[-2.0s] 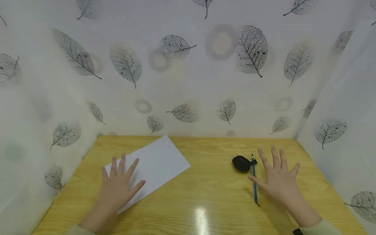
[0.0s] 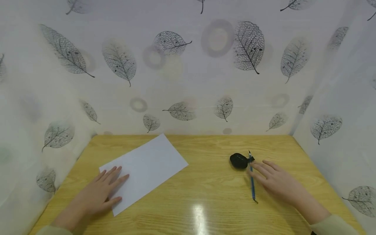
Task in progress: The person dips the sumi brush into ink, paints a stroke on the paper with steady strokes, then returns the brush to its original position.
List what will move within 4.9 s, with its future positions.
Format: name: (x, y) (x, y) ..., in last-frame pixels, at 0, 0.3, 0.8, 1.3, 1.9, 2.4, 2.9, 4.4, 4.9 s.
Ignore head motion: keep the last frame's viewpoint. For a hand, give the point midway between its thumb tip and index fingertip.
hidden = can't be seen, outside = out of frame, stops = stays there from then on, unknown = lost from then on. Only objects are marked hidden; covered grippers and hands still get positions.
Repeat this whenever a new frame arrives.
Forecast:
white sheet of paper: (145, 170) (145, 170) (145, 172) (149, 174) (152, 177) (159, 178) (166, 177) (182, 173) (187, 171)
blue-handled sumi brush: (252, 176) (252, 176) (252, 176) (252, 176) (251, 176) (252, 173) (252, 170) (259, 157) (258, 154)
left hand: (126, 187) (125, 188) (126, 190) (131, 194) (137, 200) (142, 203) (153, 201) (177, 198) (184, 196)
right hand: (253, 175) (253, 178) (252, 180) (252, 180) (252, 181) (253, 177) (253, 174) (257, 156) (258, 153)

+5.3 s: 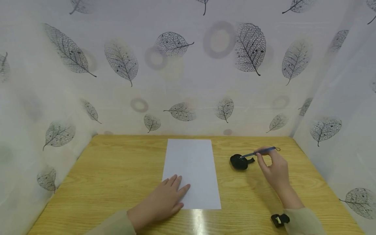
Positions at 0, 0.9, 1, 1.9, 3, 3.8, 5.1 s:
blue-handled sumi brush: (257, 153) (259, 153) (259, 153) (260, 152) (269, 153) (271, 152) (275, 153)
left hand: (187, 196) (186, 195) (185, 195) (175, 196) unknown
right hand: (258, 152) (258, 153) (259, 153) (260, 152) (271, 150) (272, 150) (276, 150)

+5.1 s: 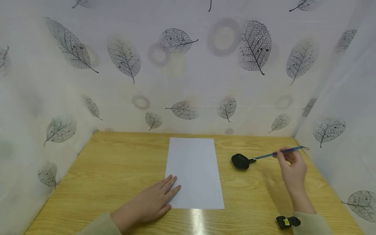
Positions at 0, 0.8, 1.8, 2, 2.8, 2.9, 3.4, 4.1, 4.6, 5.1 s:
blue-handled sumi brush: (278, 153) (279, 153) (270, 148) (266, 145) (255, 143) (254, 143) (246, 143) (232, 144) (224, 145) (216, 146)
right hand: (279, 151) (281, 151) (273, 145) (269, 144) (258, 141) (256, 141) (247, 141) (233, 142) (226, 143) (217, 145)

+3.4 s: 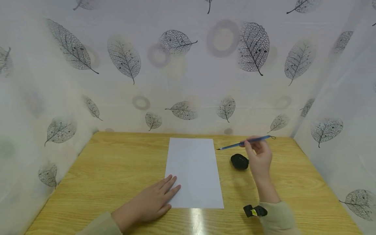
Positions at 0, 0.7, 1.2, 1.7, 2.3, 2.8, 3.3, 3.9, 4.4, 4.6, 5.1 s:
blue-handled sumi brush: (244, 143) (231, 143) (223, 145) (215, 146) (205, 148) (200, 150) (197, 151) stops
right hand: (246, 141) (232, 142) (225, 143) (216, 145) (206, 147) (200, 149) (198, 149) stops

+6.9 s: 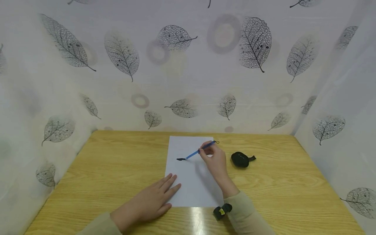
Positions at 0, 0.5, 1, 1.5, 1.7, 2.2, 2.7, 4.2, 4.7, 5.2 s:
blue-handled sumi brush: (199, 150) (203, 150) (206, 150) (210, 150) (211, 150) (217, 151) (220, 151) (226, 153) stops
right hand: (200, 149) (203, 149) (206, 149) (210, 149) (212, 149) (218, 150) (221, 150) (226, 153) stops

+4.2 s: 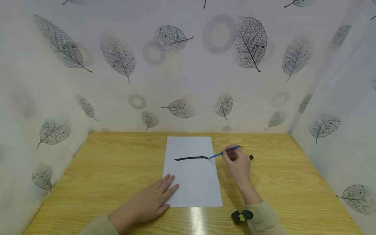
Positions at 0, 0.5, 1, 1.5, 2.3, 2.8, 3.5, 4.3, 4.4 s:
blue-handled sumi brush: (223, 153) (223, 153) (224, 152) (224, 149) (229, 146) (230, 147) (234, 149) (234, 156) (235, 156)
right hand: (224, 152) (224, 152) (224, 151) (224, 149) (228, 147) (230, 146) (234, 149) (232, 156) (232, 157)

